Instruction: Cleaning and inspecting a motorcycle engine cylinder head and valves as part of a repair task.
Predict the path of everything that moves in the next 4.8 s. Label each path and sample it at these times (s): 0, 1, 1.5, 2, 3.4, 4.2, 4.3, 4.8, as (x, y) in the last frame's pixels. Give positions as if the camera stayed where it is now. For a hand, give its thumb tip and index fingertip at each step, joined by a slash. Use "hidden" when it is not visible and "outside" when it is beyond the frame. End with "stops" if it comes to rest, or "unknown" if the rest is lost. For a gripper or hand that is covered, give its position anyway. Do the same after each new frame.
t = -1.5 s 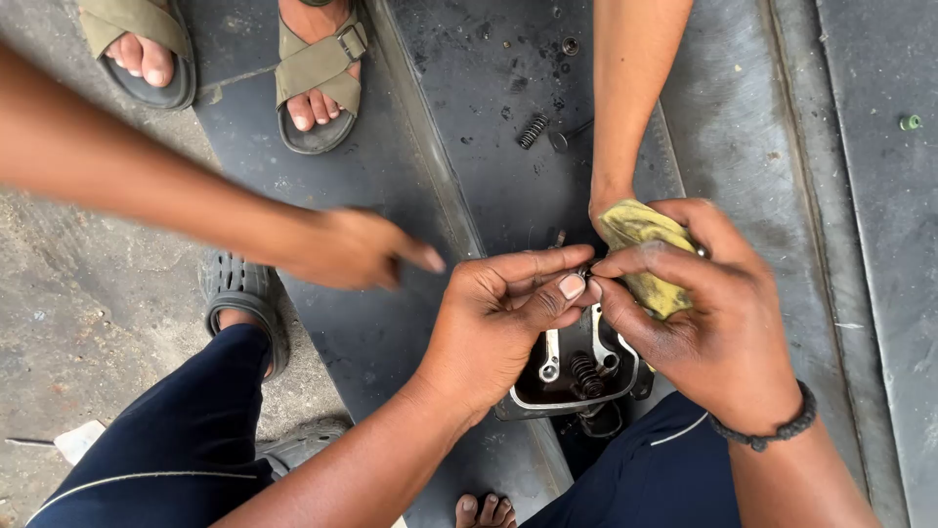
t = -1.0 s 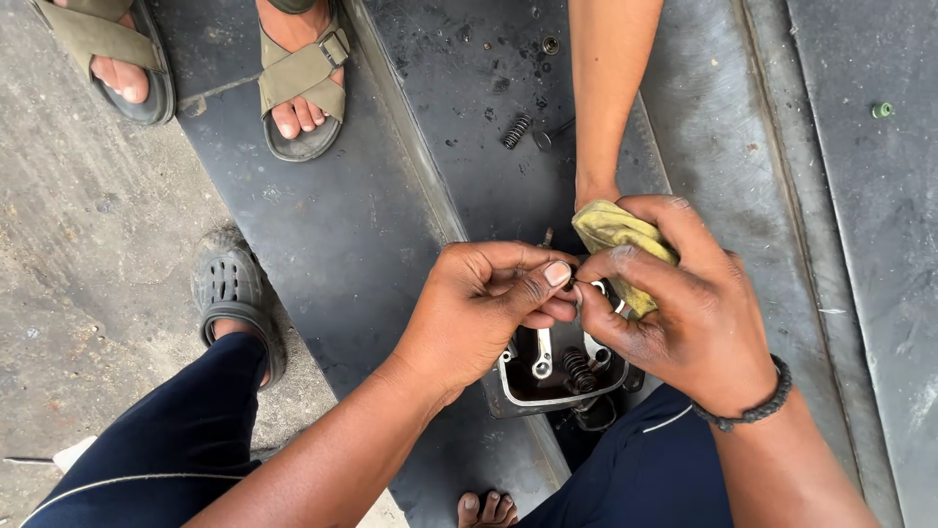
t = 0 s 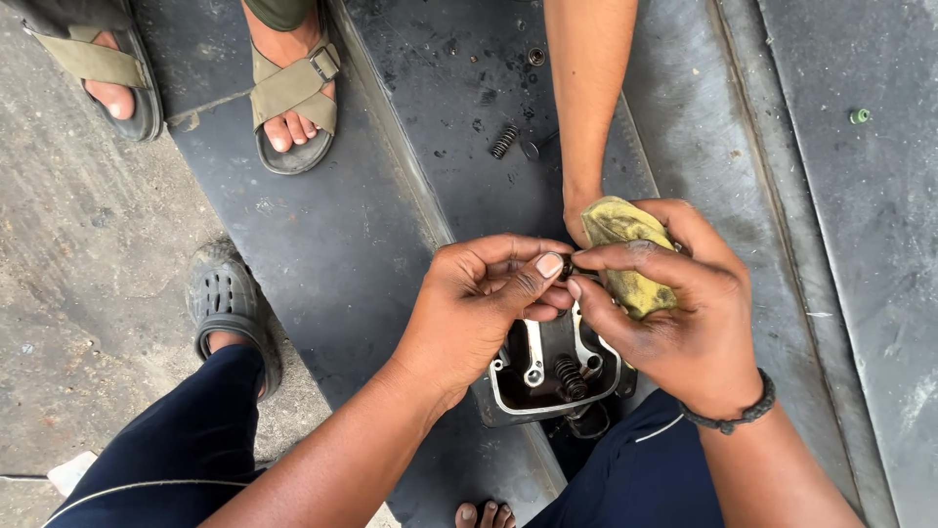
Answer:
dirty yellow rag: (630, 252) (641, 235) (658, 223) (656, 243) (635, 229) (640, 223) (640, 222) (641, 231)
small round valve spring retainer: (566, 265) (581, 249) (590, 239) (610, 227) (566, 223) (583, 226) (583, 225) (590, 230)
left hand: (554, 259)/(571, 256) (571, 226)/(593, 229) (559, 207)/(593, 228) (584, 219)/(604, 216) (558, 211)/(571, 212) (570, 220)/(585, 212) (573, 224)/(586, 216) (582, 230)/(596, 218)
right hand: (579, 286)/(584, 249) (578, 271)/(592, 227) (596, 253)/(614, 207) (622, 232)/(621, 209) (593, 239)/(600, 228) (590, 235)/(601, 218) (591, 234)/(601, 219) (597, 241)/(610, 230)

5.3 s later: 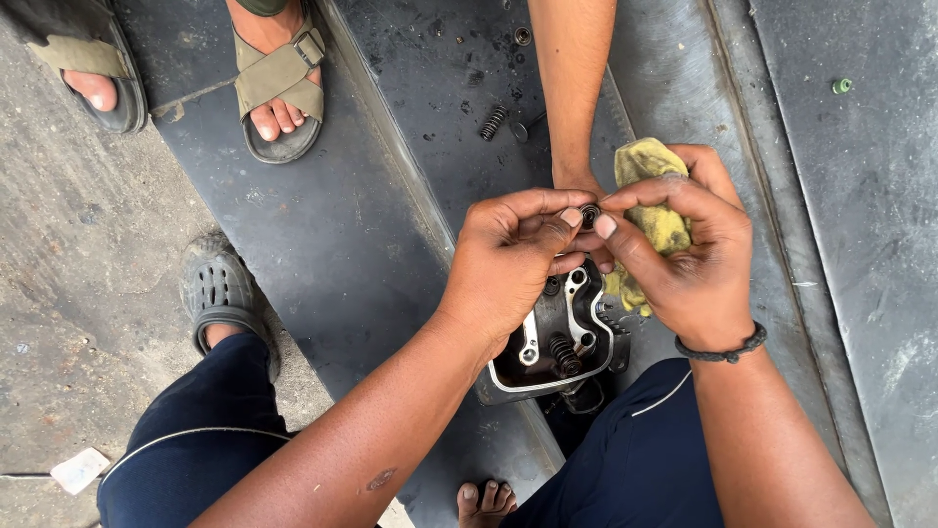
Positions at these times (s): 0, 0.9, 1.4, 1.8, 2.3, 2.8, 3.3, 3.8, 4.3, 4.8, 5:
motorcycle cylinder head: (550, 323) (550, 323) (559, 338) (564, 351) (560, 346) (554, 344) (554, 350) (592, 358) (592, 352) (578, 342) (565, 343)
dirty yellow rag: (651, 217) (759, 304) (689, 341) (647, 336) (633, 341) (628, 338) (709, 396) (699, 384) (680, 370) (703, 446) (695, 437)
small round valve spring retainer: (589, 217) (691, 294) (636, 367) (604, 365) (594, 370) (589, 367) (592, 348) (619, 368) (629, 380) (620, 373) (634, 379)
left hand: (575, 212)/(591, 201) (509, 371)/(492, 366) (530, 347)/(513, 361) (526, 362)/(533, 361) (510, 362)/(540, 351) (492, 363)/(552, 338) (441, 393)/(554, 325) (486, 378)/(538, 329) (485, 384)/(543, 338) (485, 384)/(538, 333) (490, 378)/(550, 329)
right hand: (600, 221)/(615, 209) (681, 311)/(710, 272) (635, 391)/(641, 353) (612, 384)/(609, 350) (601, 391)/(595, 359) (594, 390)/(590, 356) (689, 392)/(658, 344) (617, 413)/(650, 372) (616, 399)/(635, 366) (672, 431)/(671, 396) (659, 432)/(658, 399)

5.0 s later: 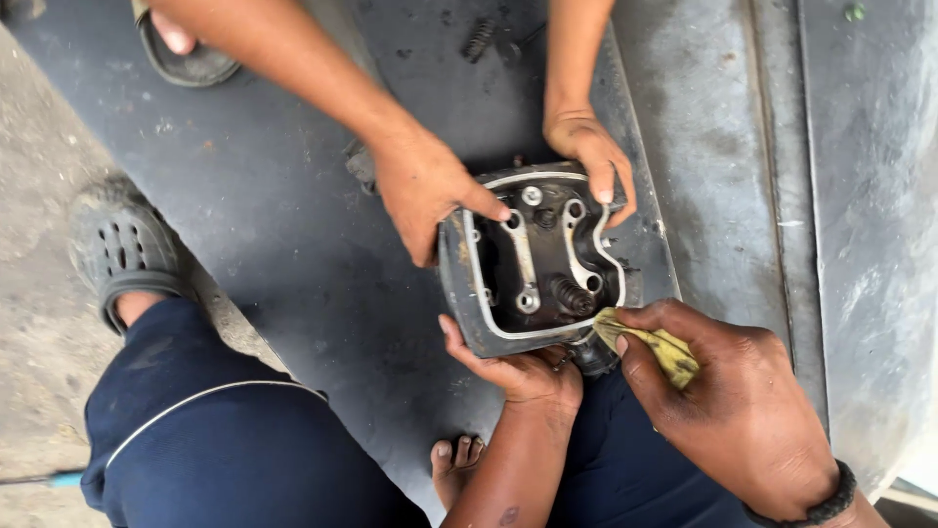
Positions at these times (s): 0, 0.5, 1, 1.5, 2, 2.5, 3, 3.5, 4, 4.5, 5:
motorcycle cylinder head: (533, 260) (547, 268) (551, 273) (553, 274) (557, 277) (546, 276) (546, 278) (540, 263) (539, 263) (538, 260) (531, 266)
dirty yellow rag: (660, 349) (635, 345) (625, 347) (631, 345) (614, 339) (602, 350) (604, 357) (611, 348) (602, 342) stops
small round valve spring retainer: (585, 305) (585, 313) (583, 316) (590, 315) (584, 313) (577, 325) (575, 321) stops
left hand: (435, 320)/(494, 264) (456, 323)/(519, 281) (458, 334)/(514, 286) (462, 335)/(518, 291) (464, 335)/(523, 292) (454, 333)/(504, 283) (455, 332)/(501, 274) (450, 327)/(502, 271) (446, 326)/(496, 274) stops
right hand: (624, 349)/(620, 317) (609, 346)/(636, 323) (593, 351)/(625, 318) (608, 353)/(638, 331) (597, 343)/(618, 323) (589, 347)/(606, 337) (590, 353)/(605, 339) (589, 343)/(610, 328) (580, 334)/(597, 323) (582, 329)/(594, 319) (581, 333)/(600, 326)

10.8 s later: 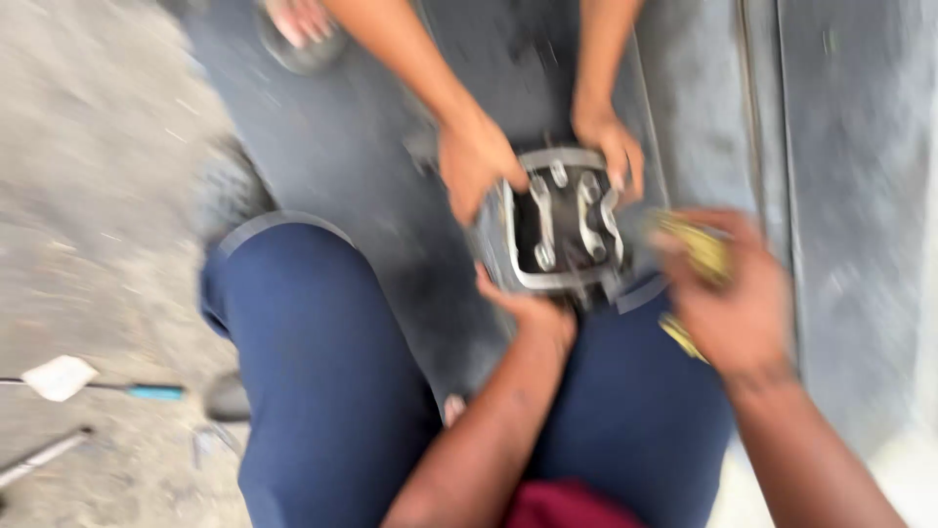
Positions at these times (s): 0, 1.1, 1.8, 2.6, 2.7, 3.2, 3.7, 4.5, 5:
motorcycle cylinder head: (554, 223) (553, 211) (607, 168) (597, 188) (605, 193) (599, 113) (581, 126) (481, 182) (528, 122)
dirty yellow rag: (695, 264) (774, 252) (673, 231) (665, 205) stops
steel engine valve: hidden (573, 11) outside outside outside (727, 172) (664, 122) (676, 91) hidden
left hand: (477, 261)/(521, 223) (522, 190)/(515, 152) (622, 149)/(620, 73) (623, 281)/(686, 142) (629, 288)/(709, 150) (517, 5)/outside (489, 21)/(549, 29) (410, 142)/(464, 151) (402, 62)/(464, 95)
right hand: (664, 239)/(687, 220) (813, 210)/(829, 192) (677, 196)/(698, 179) (639, 15)/outside outside (784, 148)/(782, 171) (707, 114)/(735, 103) (724, 92)/(745, 82) (704, 124)/(712, 45)

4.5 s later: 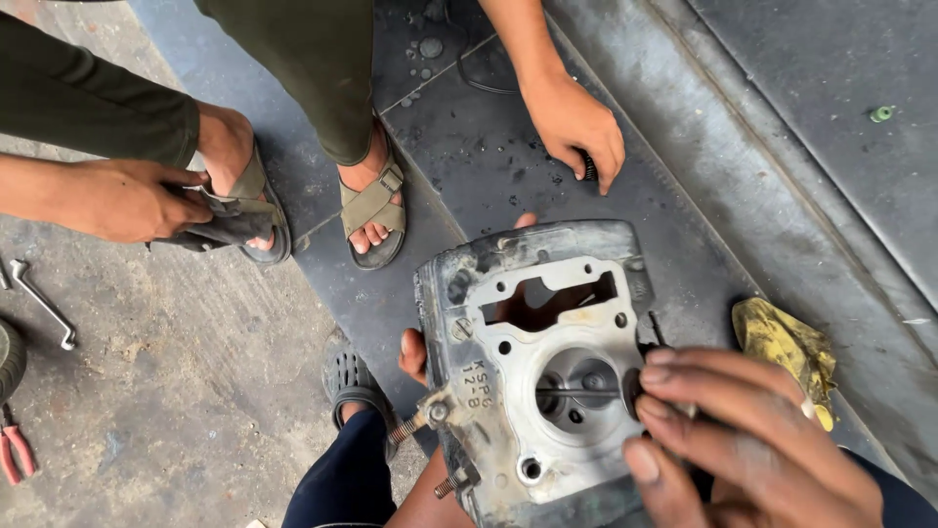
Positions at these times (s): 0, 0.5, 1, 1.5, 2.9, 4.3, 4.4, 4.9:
motorcycle cylinder head: (542, 374) (515, 381) (537, 371) (618, 331) (547, 325) (552, 319) (552, 317) (562, 318)
steel engine valve: (604, 393) hidden hidden hidden (680, 318) (564, 340) (562, 339) (575, 330)
left hand: (463, 359)/(523, 342) (435, 307)/(503, 304) (456, 276)/(577, 292) (533, 357)/(507, 308) (531, 322)/(466, 297) (524, 320)/(492, 294) (528, 317)/(492, 289) (544, 322)/(505, 289)
right hand: (629, 423)/(650, 412) (562, 519)/(575, 403) (638, 332)/(593, 322) (680, 310)/(686, 263) (681, 338)/(684, 315) (565, 340)/(581, 331) (561, 344)/(571, 331) (560, 348)/(582, 317)

